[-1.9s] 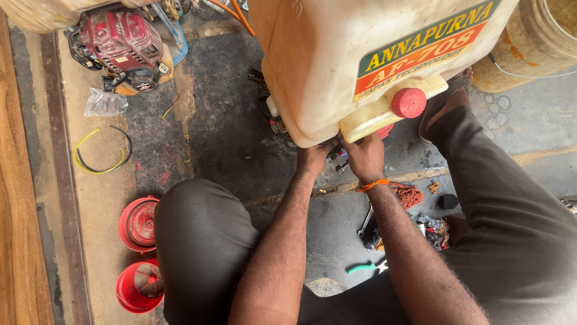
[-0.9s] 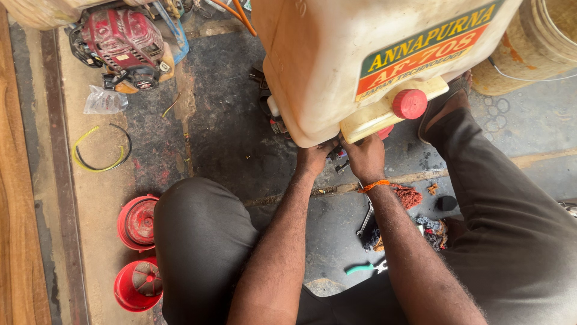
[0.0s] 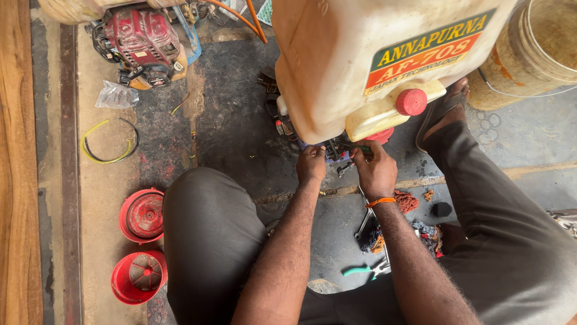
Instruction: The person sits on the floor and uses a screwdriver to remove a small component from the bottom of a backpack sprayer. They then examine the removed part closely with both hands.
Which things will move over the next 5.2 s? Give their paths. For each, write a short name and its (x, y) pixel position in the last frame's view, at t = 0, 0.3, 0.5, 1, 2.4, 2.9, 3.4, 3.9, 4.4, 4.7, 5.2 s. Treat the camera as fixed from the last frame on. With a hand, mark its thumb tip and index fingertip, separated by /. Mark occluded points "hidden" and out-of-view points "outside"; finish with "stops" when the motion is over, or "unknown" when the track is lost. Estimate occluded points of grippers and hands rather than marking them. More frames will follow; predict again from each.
green-handled screwdriver: (362, 150) (361, 150) (359, 150) (350, 147) (354, 151) (354, 150) (360, 156) (348, 162) (353, 157) (362, 154) (374, 151)
left hand: (324, 143)/(320, 146) (324, 144)/(320, 146) (325, 144)/(321, 147) (324, 146)/(320, 148) (326, 146)/(322, 149) (326, 147)/(321, 149) (327, 147)/(323, 150) (330, 147)/(323, 148) (332, 146)/(326, 151) (332, 146)/(325, 149) (351, 162)/(352, 170)
right hand: (355, 150)/(361, 146) (353, 150)/(359, 146) (350, 151)/(357, 147) (343, 148)/(350, 146) (346, 151)/(351, 146) (346, 150)/(352, 145) (351, 153)/(355, 151) (349, 161)/(342, 164) (354, 159)/(352, 162) (353, 157)/(361, 154) (368, 152)/(367, 156)

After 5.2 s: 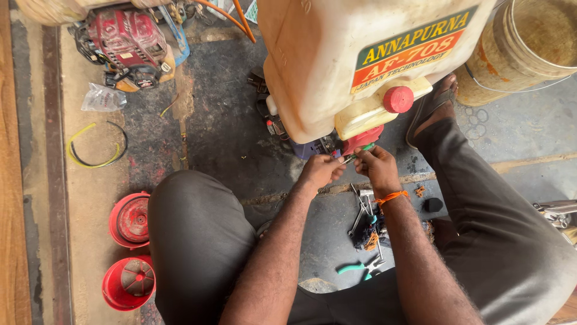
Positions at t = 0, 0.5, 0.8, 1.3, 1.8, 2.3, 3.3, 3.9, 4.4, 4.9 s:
green-handled screwdriver: (364, 149) (388, 134) (361, 137) (353, 143) (349, 145) (347, 144) hidden hidden hidden hidden
left hand: (342, 160)/(343, 168) (318, 154)/(319, 160) (317, 146)/(316, 155) (323, 151)/(320, 158) (323, 151)/(321, 155) (326, 146)/(322, 142) (329, 145)/(328, 135) stops
right hand: (358, 150)/(358, 153) (381, 135)/(379, 138) (354, 141)/(356, 137) (343, 142)/(348, 139) (338, 142)/(343, 142) (336, 142)/(344, 143) (328, 143)/(338, 138) (329, 140)/(334, 138) stops

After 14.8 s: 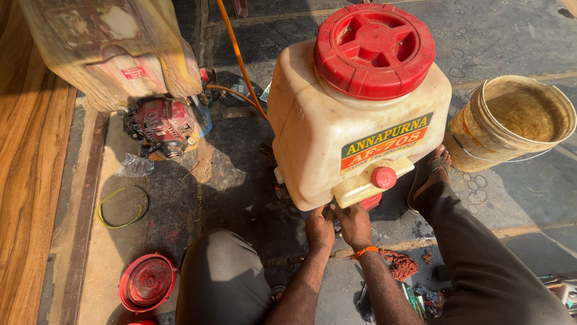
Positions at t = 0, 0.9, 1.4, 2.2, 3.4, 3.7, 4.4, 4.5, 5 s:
green-handled screwdriver: hidden hidden hidden hidden hidden (356, 212) (385, 270) (385, 268) (384, 265)
left hand: (332, 208)/(327, 200) (333, 207)/(329, 199) (334, 207)/(329, 200) (318, 215)/(316, 216) (319, 215)/(318, 217) (319, 213)/(316, 213) (335, 221)/(325, 217) (335, 220)/(326, 217) (330, 212)/(320, 214)
right hand: (331, 206)/(337, 202) (332, 204)/(339, 200) (335, 204)/(341, 204) (331, 206)/(340, 204) (332, 206)/(342, 205) (345, 213)/(351, 217) (380, 281)/(383, 267) (378, 277)/(381, 264) (376, 276)/(381, 262)

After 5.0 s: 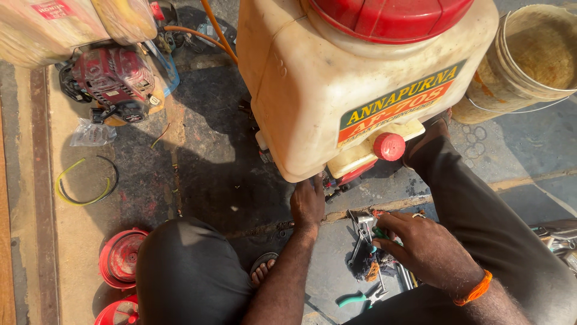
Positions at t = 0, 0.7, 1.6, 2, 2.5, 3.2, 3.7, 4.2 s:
green-handled screwdriver: (380, 233) (391, 211) (520, 202) (541, 181) (357, 175) (355, 182) (351, 184) (349, 183)
left hand: (321, 173)/(310, 175) (312, 183)/(306, 191) (174, 199)/(188, 201) (155, 256)/(172, 257) (143, 176)/(164, 166) (322, 187)/(317, 178) (326, 183)/(324, 176) (322, 182)/(321, 177)
right hand: (373, 245)/(378, 229) (384, 224)/(383, 209) (507, 198)/(501, 177) (518, 186)/(521, 171) (351, 182)/(353, 172) (340, 176)/(342, 170) (335, 178)/(337, 172) (333, 177)/(337, 176)

